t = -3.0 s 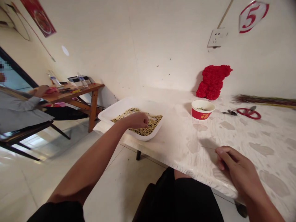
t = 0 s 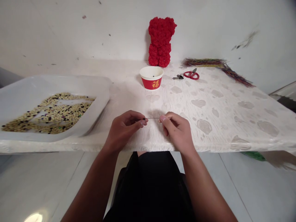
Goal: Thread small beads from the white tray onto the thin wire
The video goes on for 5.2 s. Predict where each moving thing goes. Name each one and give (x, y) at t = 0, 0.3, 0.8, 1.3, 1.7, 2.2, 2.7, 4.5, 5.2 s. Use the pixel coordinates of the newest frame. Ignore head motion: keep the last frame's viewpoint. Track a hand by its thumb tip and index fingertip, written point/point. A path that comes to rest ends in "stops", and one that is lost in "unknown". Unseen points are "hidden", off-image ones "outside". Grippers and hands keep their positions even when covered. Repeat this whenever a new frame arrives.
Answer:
thin wire: (153, 118) (153, 119) (153, 119) (153, 119) (153, 119) (153, 119) (151, 124) (150, 116) (148, 119)
left hand: (146, 121)/(144, 120) (146, 121)/(143, 119) (146, 122)/(142, 120) (147, 121)/(142, 120) (146, 122)/(142, 120) (146, 122)/(142, 120) (149, 124)/(147, 127) (139, 117)/(141, 123) (141, 120)/(143, 124)
right hand: (161, 116)/(160, 126) (161, 117)/(160, 126) (161, 117)/(161, 127) (161, 118)/(162, 127) (161, 117)/(161, 126) (160, 117)/(161, 127) (153, 121)/(156, 132) unknown

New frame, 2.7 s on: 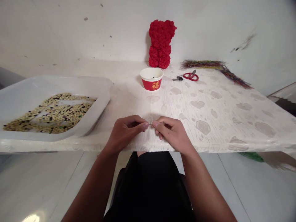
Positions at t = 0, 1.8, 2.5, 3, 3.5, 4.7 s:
thin wire: (151, 125) (150, 117) (148, 119) (156, 120) (158, 126) (155, 130)
left hand: (148, 125)/(147, 127) (139, 117)/(141, 124) (141, 120)/(143, 124) (111, 143)/(116, 151) (78, 121)/(84, 118) (76, 124)/(73, 127)

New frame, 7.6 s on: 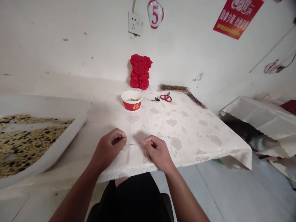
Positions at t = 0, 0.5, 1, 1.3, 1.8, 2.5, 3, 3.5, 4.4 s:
thin wire: (133, 144) (133, 141) (138, 140) (139, 140) (139, 145) (145, 144) (140, 146) stops
left hand: (125, 139)/(124, 140) (121, 142)/(122, 142) (131, 139)/(130, 144) (133, 142)/(128, 147) (134, 144)/(128, 152) (137, 150)/(137, 156) (134, 146)/(136, 143) (136, 147)/(135, 145) (136, 150)/(134, 148)
right hand: (143, 141)/(147, 150) (143, 139)/(146, 148) (144, 138)/(147, 146) (147, 136)/(148, 144) (143, 142)/(148, 150) (138, 147)/(145, 154) (142, 143)/(146, 153) (140, 147)/(140, 151) (139, 147)/(139, 151)

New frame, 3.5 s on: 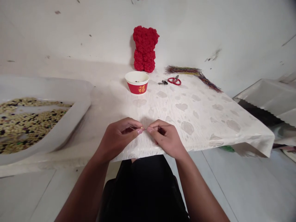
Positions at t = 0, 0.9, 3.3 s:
thin wire: (146, 129) (148, 130) (144, 119)
left hand: (143, 129)/(142, 128) (144, 132)/(142, 130) (132, 122)/(133, 129)

